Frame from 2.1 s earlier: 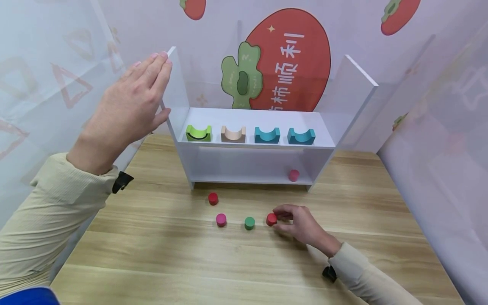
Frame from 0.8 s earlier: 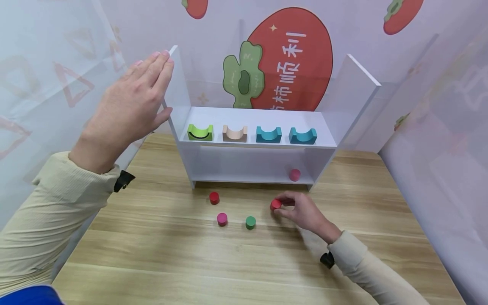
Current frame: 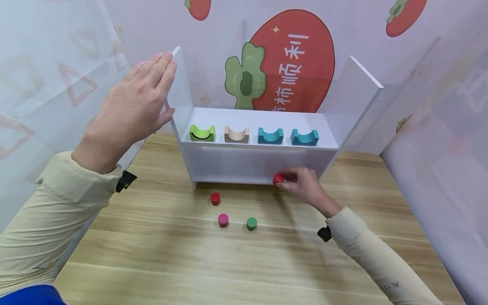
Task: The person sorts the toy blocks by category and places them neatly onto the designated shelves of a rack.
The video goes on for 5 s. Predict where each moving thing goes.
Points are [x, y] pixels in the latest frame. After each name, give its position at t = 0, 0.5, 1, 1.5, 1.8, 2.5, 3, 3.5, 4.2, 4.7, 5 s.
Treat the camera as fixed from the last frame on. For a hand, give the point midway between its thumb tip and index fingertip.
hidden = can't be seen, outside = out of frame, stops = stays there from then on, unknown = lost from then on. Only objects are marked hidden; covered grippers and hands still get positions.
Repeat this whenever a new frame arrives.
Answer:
green cylinder block: [252, 224] [252, 224] [252, 224] [252, 224] [252, 224] [252, 224] [252, 224] [251, 223] [256, 204] [261, 183] [260, 178]
right hand: [278, 181] [277, 176] [276, 176] [278, 175] [279, 177] [263, 210] [253, 225] [249, 226] [254, 207] [260, 186] [259, 180]

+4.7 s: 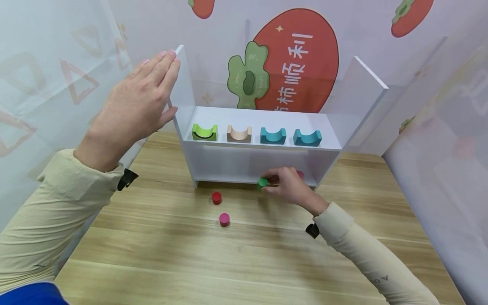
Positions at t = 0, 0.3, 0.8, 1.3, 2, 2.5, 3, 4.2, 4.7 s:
green cylinder block: [263, 183] [262, 178] [259, 174] stops
magenta cylinder block: [224, 219] [224, 219] [224, 219] [224, 219] [224, 219] [224, 219] [224, 219] [225, 218] [229, 203]
right hand: [261, 187] [261, 180] [258, 176] [257, 176] [255, 172] [244, 188] [230, 209] [224, 221] [228, 207]

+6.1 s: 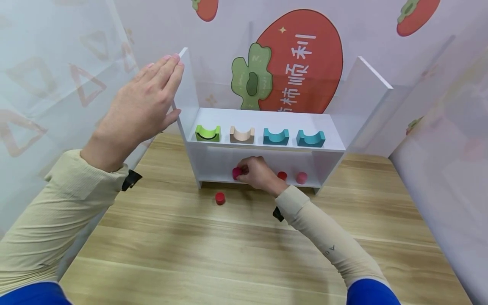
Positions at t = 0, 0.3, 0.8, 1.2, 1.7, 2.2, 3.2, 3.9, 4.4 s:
red cylinder block: [220, 198] [220, 198] [220, 198] [220, 198] [220, 198] [220, 198] [217, 194] [213, 175] [210, 172]
right hand: [236, 175] [235, 176] [236, 171] [229, 176] [220, 193] [220, 200] [215, 197] [210, 178] [209, 174]

